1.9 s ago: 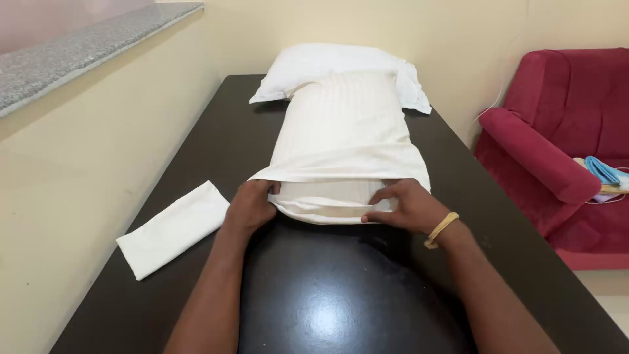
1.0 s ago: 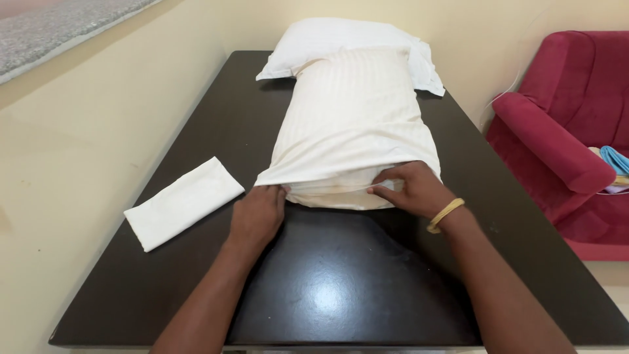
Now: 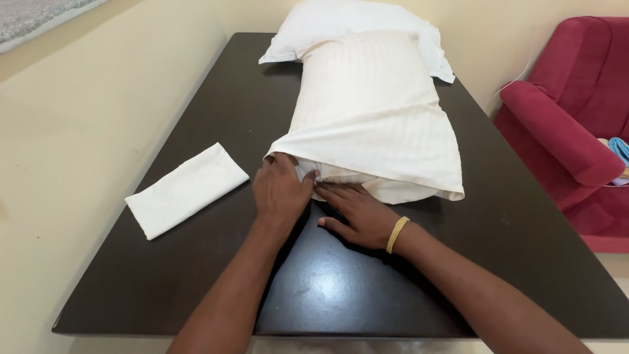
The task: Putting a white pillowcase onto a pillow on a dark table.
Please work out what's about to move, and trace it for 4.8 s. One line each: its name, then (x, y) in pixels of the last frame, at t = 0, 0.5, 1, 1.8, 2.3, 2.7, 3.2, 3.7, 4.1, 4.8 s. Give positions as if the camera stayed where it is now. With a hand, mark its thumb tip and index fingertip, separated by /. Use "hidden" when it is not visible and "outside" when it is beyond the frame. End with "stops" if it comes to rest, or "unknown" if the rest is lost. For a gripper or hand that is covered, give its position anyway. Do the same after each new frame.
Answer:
cream striped pillowcase: (368, 110) (368, 107) (372, 111) (375, 104) (376, 99) (369, 97) (370, 96) (364, 88) (355, 89) (361, 91)
white pillow: (336, 175) (336, 173) (341, 171) (340, 170) (372, 165) (341, 165) (341, 166) (403, 155) (392, 149) (401, 150)
left hand: (315, 173)/(288, 160) (309, 172)/(293, 157) (308, 164)/(308, 151) (284, 153)/(279, 151) (314, 167)/(335, 142) (409, 181)/(419, 162) (416, 158)/(418, 154) (397, 136)/(398, 132) (377, 132)/(374, 128) (400, 163)/(392, 141)
right hand: (321, 223)/(317, 187) (322, 222)/(313, 191) (322, 220)/(314, 194) (380, 177)/(396, 191) (414, 183)/(435, 180) (419, 175)/(434, 166) (426, 181)/(449, 153) (423, 177)/(445, 152) (440, 170)/(442, 144) (431, 165)/(438, 146)

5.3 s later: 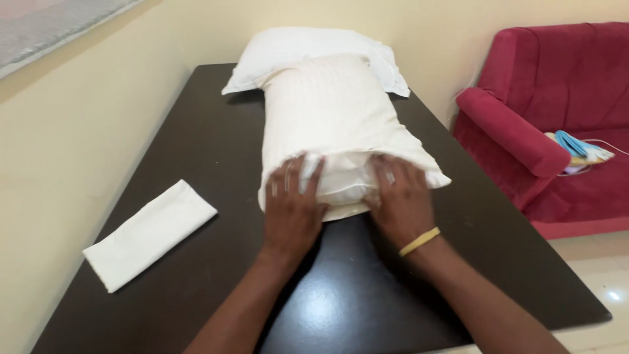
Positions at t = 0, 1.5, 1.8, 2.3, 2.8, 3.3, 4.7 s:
cream striped pillowcase: (329, 116) (339, 123) (341, 123) (342, 125) (334, 120) (332, 108) (325, 119)
white pillow: (344, 181) (322, 188) (318, 189) (316, 187) (338, 184) (350, 179) (312, 185)
left hand: (327, 207)/(316, 161) (310, 208)/(310, 167) (303, 205)/(307, 163) (305, 207)/(295, 158) (275, 189)/(280, 161) (333, 203)/(351, 160) (363, 202)/(366, 181)
right hand: (376, 194)/(381, 160) (338, 194)/(325, 174) (342, 193)/(325, 177) (350, 195)/(328, 184) (394, 208)/(390, 156) (386, 189)/(381, 150) (380, 173)/(383, 147)

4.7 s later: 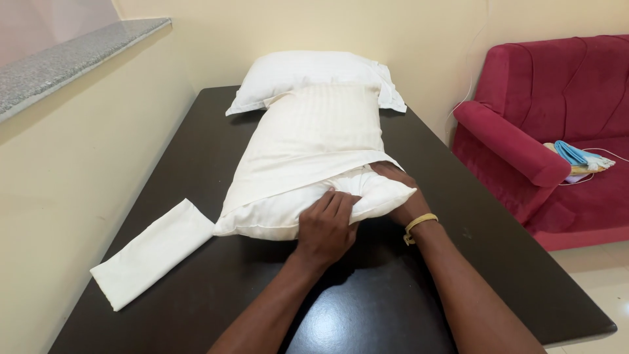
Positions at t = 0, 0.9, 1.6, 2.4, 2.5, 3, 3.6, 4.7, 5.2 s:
cream striped pillowcase: (314, 140) (320, 143) (321, 136) (326, 131) (327, 131) (329, 130) (327, 131) (327, 135) (320, 133)
white pillow: (305, 205) (327, 208) (367, 196) (380, 188) (380, 189) (380, 189) (379, 189) (354, 208) (312, 207)
left hand: (354, 220)/(356, 199) (295, 205)/(252, 175) (284, 191)/(272, 207) (301, 181)/(281, 177) (296, 176)/(286, 174) (291, 181)/(292, 177) (293, 186)/(283, 170) (309, 203)/(322, 190) (404, 182)/(370, 162)
right hand: (372, 190)/(373, 164) (330, 224)/(347, 207) (295, 231)/(305, 180) (329, 203)/(319, 182) (330, 202)/(320, 183) (326, 201)/(318, 191) (321, 207)/(316, 200) (359, 194)/(389, 169) (359, 232)/(374, 173)

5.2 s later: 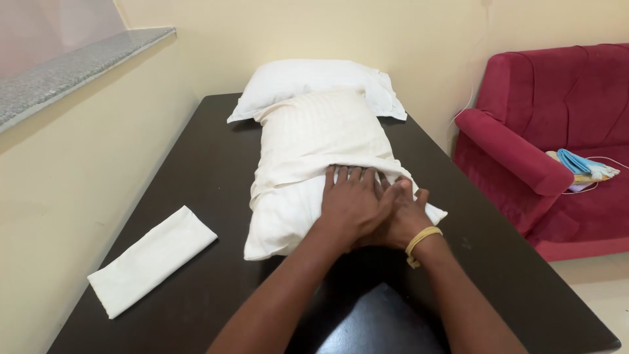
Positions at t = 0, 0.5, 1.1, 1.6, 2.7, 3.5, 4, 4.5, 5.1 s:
cream striped pillowcase: (320, 136) (313, 129) (312, 127) (311, 129) (307, 135) (302, 137) (300, 138) (299, 140) (300, 145)
white pillow: (313, 208) (311, 202) (308, 199) (304, 199) (334, 213) (344, 202) (341, 199) (345, 221) (328, 221)
left hand: (403, 183)/(370, 164) (430, 178)/(377, 164) (402, 179)/(376, 152) (400, 172)/(376, 152) (280, 191)/(275, 186) (254, 186)/(279, 183) (258, 183)/(275, 180) (294, 196)/(288, 180) (435, 176)/(399, 190)
right hand: (359, 233)/(374, 175) (347, 212)/(360, 181) (349, 199)/(353, 185) (385, 215)/(373, 196) (326, 266)/(308, 174) (327, 235)/(301, 201) (339, 237)/(314, 211) (357, 182)/(388, 175) (376, 209)/(391, 173)

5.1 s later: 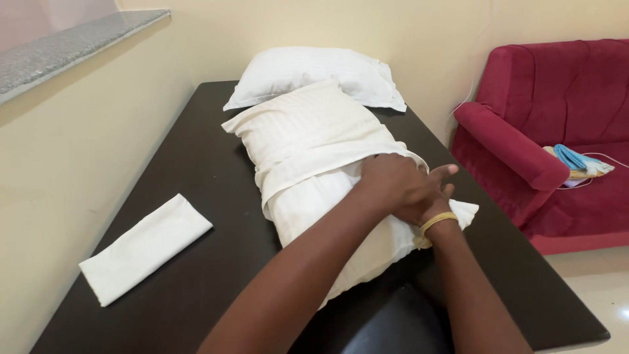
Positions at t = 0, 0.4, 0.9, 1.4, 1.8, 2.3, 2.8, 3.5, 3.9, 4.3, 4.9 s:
cream striped pillowcase: (313, 135) (309, 126) (308, 127) (307, 117) (322, 131) (319, 132) (323, 136) (317, 133) stops
white pillow: (339, 211) (334, 194) (322, 198) (341, 217) (343, 217) (338, 217) (365, 207) (359, 204) (358, 206) (369, 210) (360, 217)
left hand: (452, 167)/(413, 181) (473, 174)/(423, 161) (451, 157)/(405, 153) (398, 163)/(359, 115) (326, 193)/(284, 167) (287, 179)/(280, 187) (330, 196)/(311, 211) (306, 177)/(286, 177) (311, 186)/(291, 181) (368, 164)/(332, 167) (436, 138)/(406, 165)
right hand: (387, 200)/(402, 165) (385, 202)/(399, 161) (366, 214)/(383, 161) (366, 196)/(396, 181) (347, 193)/(394, 171) (352, 191)/(390, 173) (330, 211)/(382, 162) (340, 221)/(384, 146) (383, 159)/(411, 138) (384, 180)/(427, 158) (363, 186)/(437, 130)

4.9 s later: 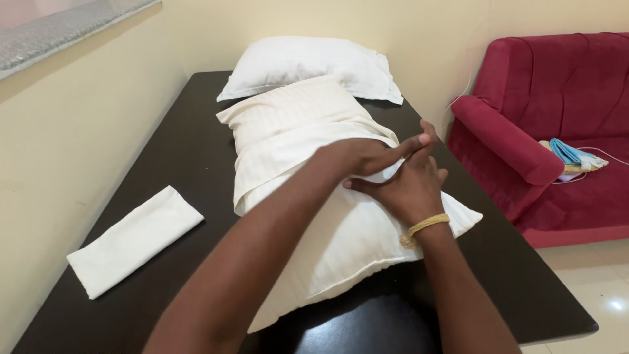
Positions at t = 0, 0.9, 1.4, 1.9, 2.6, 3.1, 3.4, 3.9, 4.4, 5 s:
cream striped pillowcase: (300, 126) (294, 124) (304, 126) (302, 130) (298, 130) (292, 138) (285, 148) (305, 159) (301, 158) (313, 158)
white pillow: (344, 218) (344, 221) (328, 227) (319, 224) (316, 220) (360, 209) (401, 191) (432, 177) (427, 168) (440, 165)
left hand: (423, 136)/(393, 164) (381, 151)/(367, 153) (351, 170)/(326, 144) (281, 173)/(252, 167) (255, 175)/(241, 176) (318, 189)/(295, 189) (383, 226)/(345, 194) (252, 173)/(241, 163) (222, 190)/(205, 197) (201, 188)/(198, 193)
right hand: (348, 185)/(424, 128) (338, 191)/(400, 133) (343, 199)/(403, 144) (339, 203)/(389, 154) (343, 203)/(391, 156) (384, 177)/(406, 149) (358, 159)/(385, 159) (384, 158)/(399, 129) (410, 234)/(409, 144) (423, 192)/(415, 137)

